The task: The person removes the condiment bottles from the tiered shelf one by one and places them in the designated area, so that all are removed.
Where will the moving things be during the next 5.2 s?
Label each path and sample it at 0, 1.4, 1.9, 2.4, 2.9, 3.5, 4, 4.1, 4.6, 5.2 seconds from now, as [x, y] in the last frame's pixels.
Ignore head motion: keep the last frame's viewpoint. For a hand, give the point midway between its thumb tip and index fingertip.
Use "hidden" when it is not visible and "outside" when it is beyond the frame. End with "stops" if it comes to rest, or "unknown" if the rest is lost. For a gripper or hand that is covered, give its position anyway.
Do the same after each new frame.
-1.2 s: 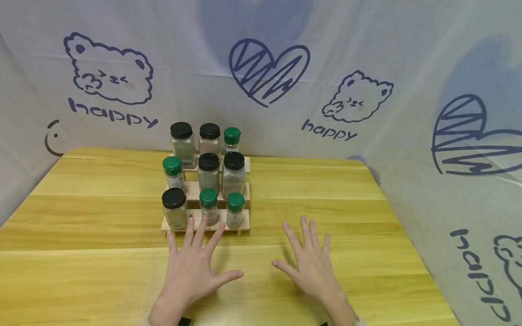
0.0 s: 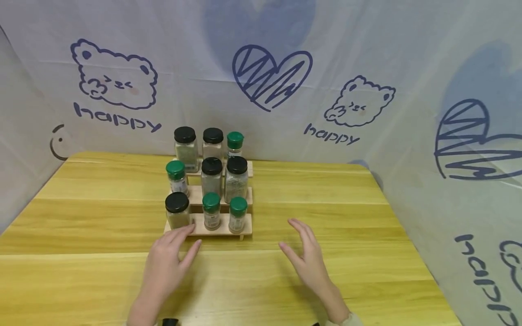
small green-capped spice bottle: [237, 215] [237, 215] [237, 215] [237, 215] [237, 215] [238, 215] [254, 209] [258, 207] [266, 195] [263, 184]
left hand: [200, 231] [170, 218] [172, 219] stops
right hand: [281, 227] [268, 224] [264, 221] [252, 214] [237, 207] [235, 208] [252, 200] [256, 197] [263, 186] [261, 175]

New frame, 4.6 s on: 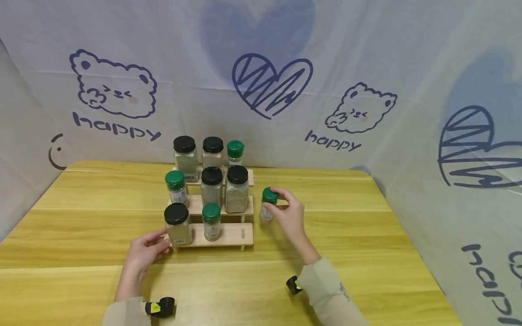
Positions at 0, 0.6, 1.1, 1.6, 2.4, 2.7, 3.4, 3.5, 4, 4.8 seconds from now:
small green-capped spice bottle: [268, 204] [263, 192] stops
right hand: [264, 194] [261, 182] [258, 180] [258, 181] [260, 182] [265, 183] [272, 194] [272, 196] [268, 205] [248, 217]

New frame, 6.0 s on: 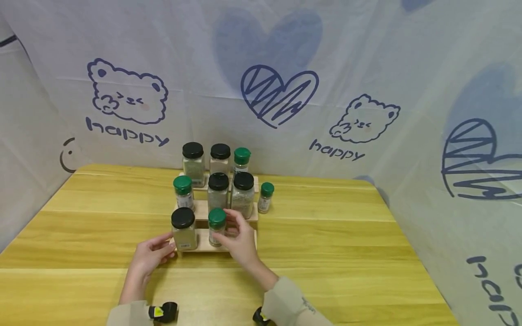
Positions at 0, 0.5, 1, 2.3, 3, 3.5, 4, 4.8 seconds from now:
small green-capped spice bottle: [217, 227] [218, 228] [228, 229] [275, 219] [282, 209] [282, 201] stops
right hand: [218, 219] [220, 219] [230, 219] [276, 209] [283, 200] [281, 193] stops

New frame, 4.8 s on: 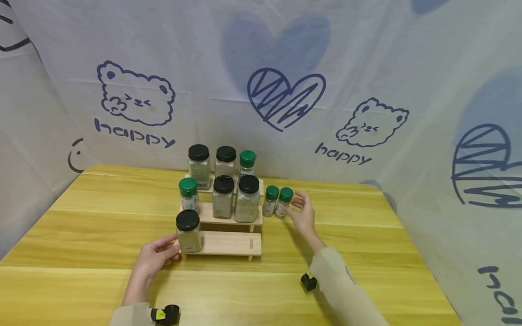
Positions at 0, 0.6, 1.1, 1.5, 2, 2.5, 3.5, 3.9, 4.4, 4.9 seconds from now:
right hand: [286, 198] [291, 206] [286, 212] [281, 218] [270, 224] [249, 228] [199, 228] [194, 223] [190, 222] [195, 224]

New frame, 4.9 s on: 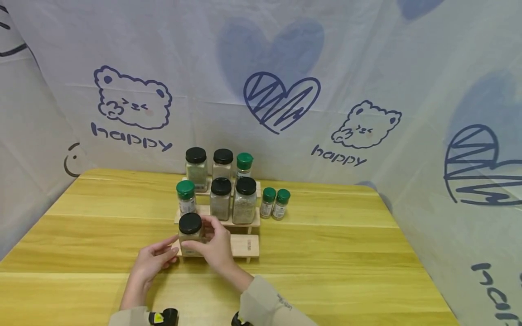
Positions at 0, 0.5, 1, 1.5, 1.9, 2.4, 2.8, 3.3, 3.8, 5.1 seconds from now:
black-lidded jar of tan powder: [191, 235] [207, 233] [224, 232] [240, 234] [256, 230] [274, 228] [283, 226] [297, 216] [301, 210] [296, 205]
right hand: [192, 226] [208, 223] [225, 223] [240, 225] [256, 221] [273, 221] [282, 219] [296, 209] [299, 203] [294, 200]

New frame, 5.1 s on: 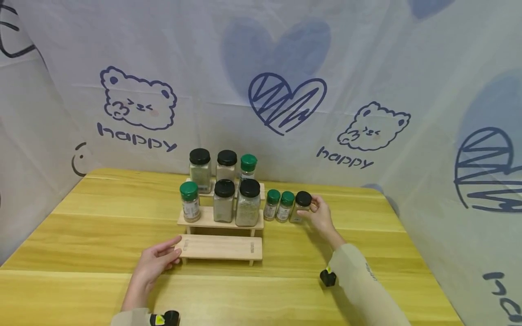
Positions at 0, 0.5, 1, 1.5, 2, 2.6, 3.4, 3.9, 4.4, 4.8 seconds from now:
right hand: [298, 202] [298, 202] [299, 202] [301, 205] [304, 205] [295, 204] [264, 198] [255, 196] stops

